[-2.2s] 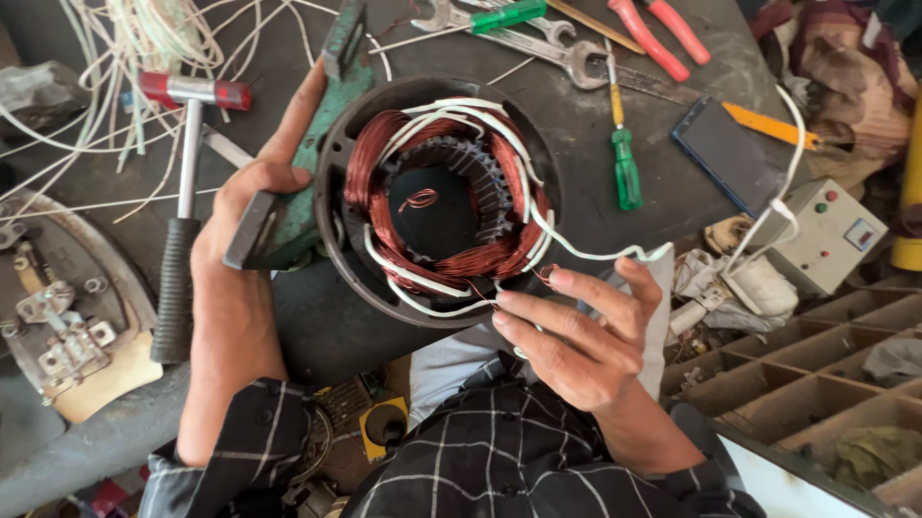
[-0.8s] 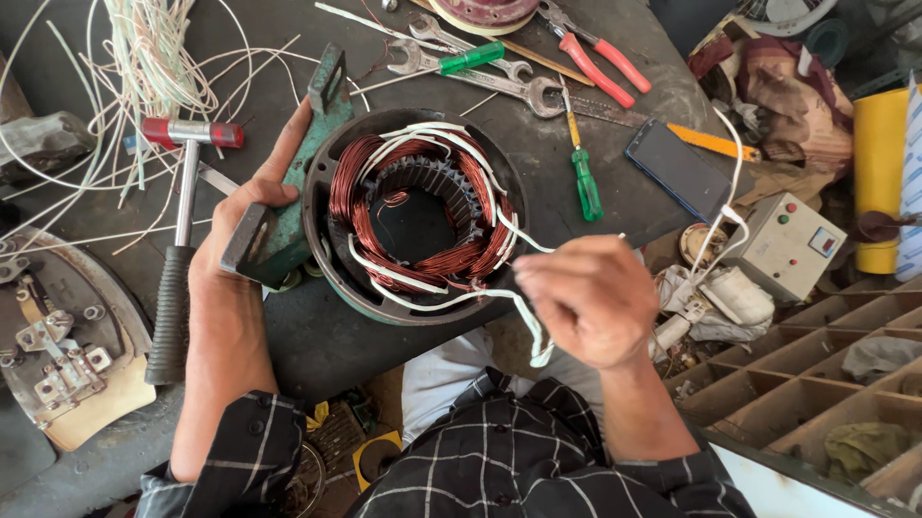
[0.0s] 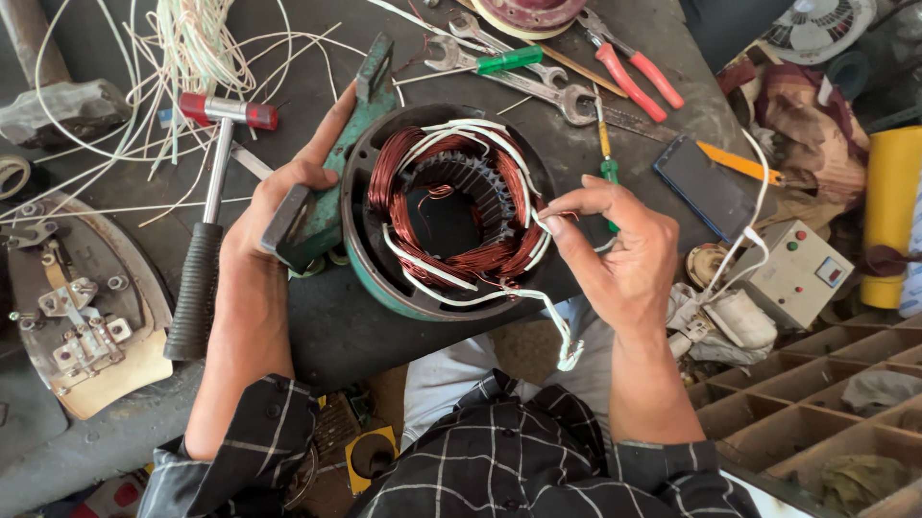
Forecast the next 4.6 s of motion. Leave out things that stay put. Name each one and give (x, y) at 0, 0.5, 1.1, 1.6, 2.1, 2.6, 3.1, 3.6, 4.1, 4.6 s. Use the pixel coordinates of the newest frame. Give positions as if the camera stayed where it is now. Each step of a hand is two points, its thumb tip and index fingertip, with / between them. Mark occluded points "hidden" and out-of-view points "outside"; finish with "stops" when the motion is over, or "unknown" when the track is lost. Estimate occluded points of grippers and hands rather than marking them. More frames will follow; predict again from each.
right hand: (553, 216)/(558, 205) (499, 233)/(492, 172) (471, 238)/(485, 223) (517, 254)/(504, 252) (532, 277)/(541, 271) (541, 271)/(557, 273) (543, 264)/(565, 266) (545, 251)/(561, 243) (539, 228)/(541, 209) (544, 229)/(530, 208)

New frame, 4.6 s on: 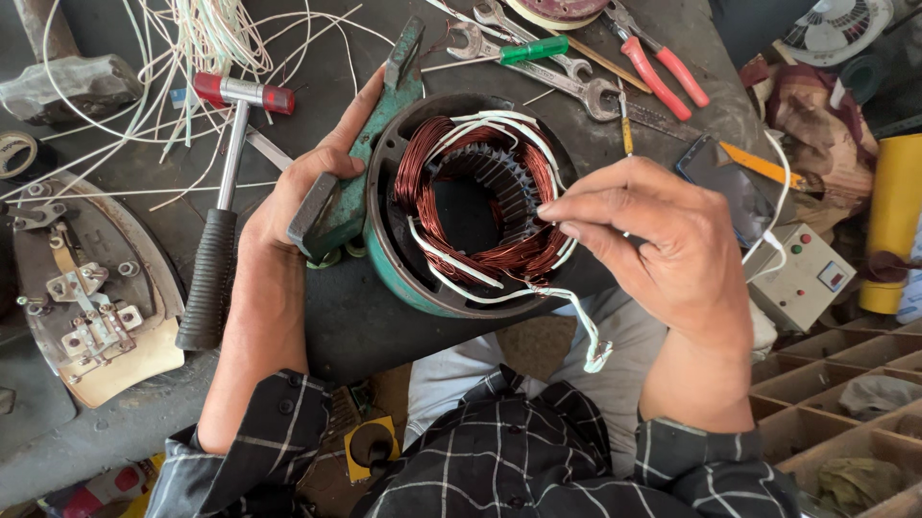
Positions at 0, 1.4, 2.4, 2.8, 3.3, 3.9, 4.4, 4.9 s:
right hand: (562, 226)/(551, 205) (597, 199)/(589, 174) (558, 180)/(568, 170) (544, 186)/(556, 164) (543, 190)/(550, 156) (544, 194)/(543, 155) (533, 174)/(543, 152) (487, 141)/(487, 122)

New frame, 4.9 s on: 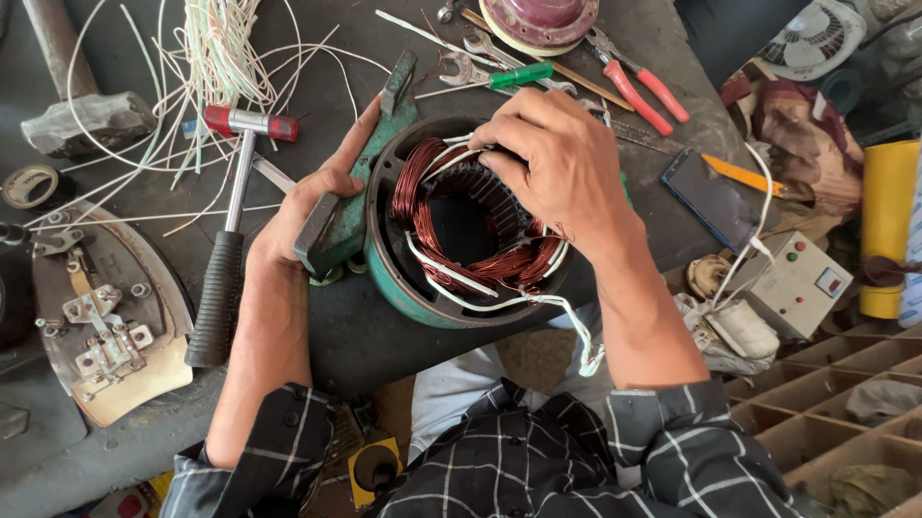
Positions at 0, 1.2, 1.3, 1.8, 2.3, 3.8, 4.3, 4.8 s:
right hand: (481, 160)/(480, 142) (447, 205)/(424, 185) (446, 205)/(424, 185) (436, 214)/(410, 206) (441, 231)/(418, 229) (451, 266)/(415, 243) (442, 262)/(412, 243) (541, 224)/(528, 204)

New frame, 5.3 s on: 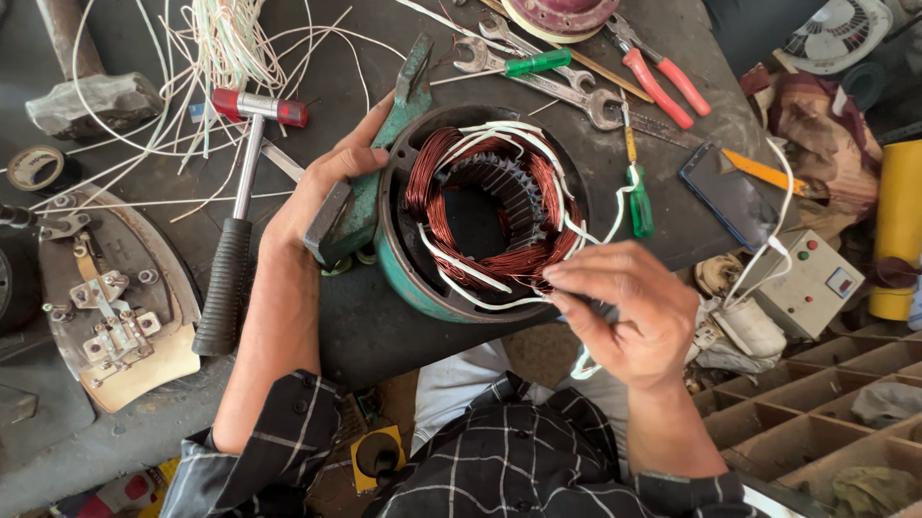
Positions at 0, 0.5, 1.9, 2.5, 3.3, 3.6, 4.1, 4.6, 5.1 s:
green motor stator with copper windings: (473, 213) (470, 216) (494, 261) (490, 259) (475, 234) (464, 221) (459, 215) (457, 213) (466, 214)
left hand: (373, 162)/(397, 98) (364, 186)/(393, 98) (372, 297)/(395, 126) (364, 303)/(390, 127) (346, 247)/(389, 105) (340, 199)/(377, 102) (336, 186)/(378, 98) (338, 177)/(377, 96) (339, 151)/(381, 77)
right hand: (550, 289)/(563, 274) (478, 364)/(474, 357) (519, 393)/(534, 381) (506, 385)/(525, 375) (500, 336)/(515, 329) (502, 286)/(509, 273) (490, 348)/(497, 344) (509, 343)/(520, 335) (516, 333)/(533, 324)

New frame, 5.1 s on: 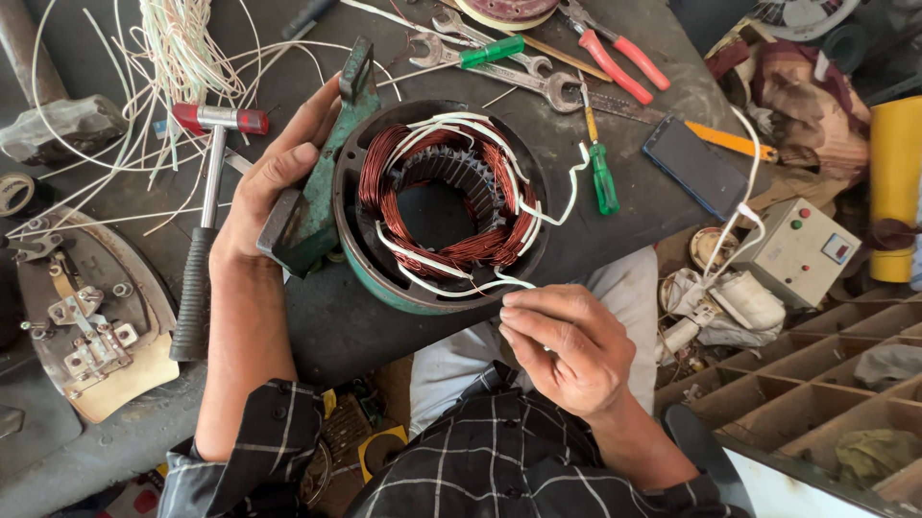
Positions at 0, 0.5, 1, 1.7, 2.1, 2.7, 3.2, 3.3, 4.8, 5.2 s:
left hand: (304, 155)/(346, 80) (298, 153)/(342, 69) (305, 152)/(344, 67) (302, 151)/(288, 34) (441, 273)/(455, 202) (470, 220)/(480, 168) (486, 241)/(496, 166) (485, 245)/(494, 170) (452, 340)/(470, 299) (447, 381)/(465, 335)
right hand: (498, 320)/(512, 310) (511, 262)/(506, 236) (488, 282)/(500, 268) (497, 314)/(498, 284) (544, 179)/(532, 149) (531, 209)/(529, 174) (529, 243)/(535, 219) (536, 238)/(550, 221) (573, 243)/(565, 209) (600, 247)/(605, 230)

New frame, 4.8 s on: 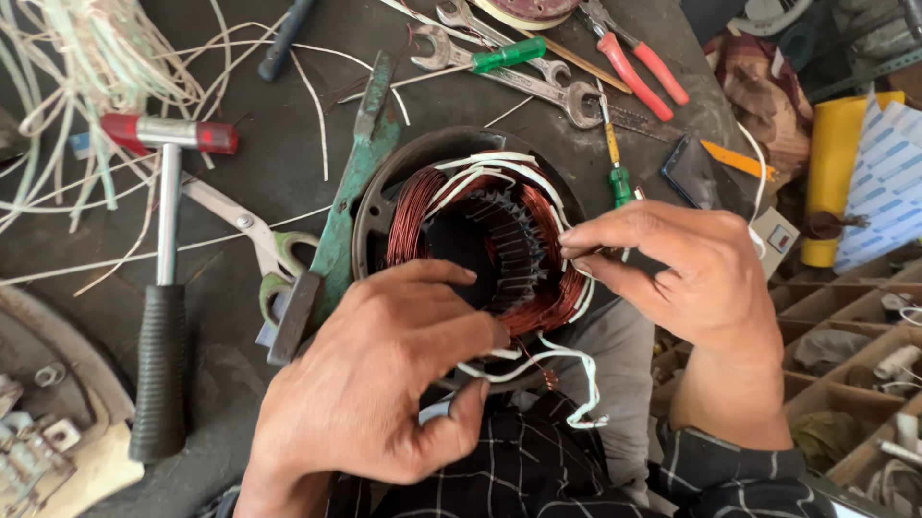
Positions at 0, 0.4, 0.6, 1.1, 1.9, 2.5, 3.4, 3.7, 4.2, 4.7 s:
left hand: (476, 395)/(494, 349) (472, 443)/(491, 390) (495, 457)/(487, 406) (463, 435)/(486, 389) (494, 325)/(565, 204) (522, 290)/(599, 182) (516, 274)/(595, 150) (517, 280)/(596, 159) (519, 270)/(601, 162) (516, 272)/(604, 168)
right hand: (582, 266)/(580, 234) (613, 273)/(624, 259) (617, 283)/(629, 272) (607, 335)/(613, 314) (541, 294)/(565, 294) (547, 251)/(564, 232) (558, 243)/(556, 232) (545, 288)/(567, 257) (563, 258)/(584, 201) (558, 271)/(565, 262)

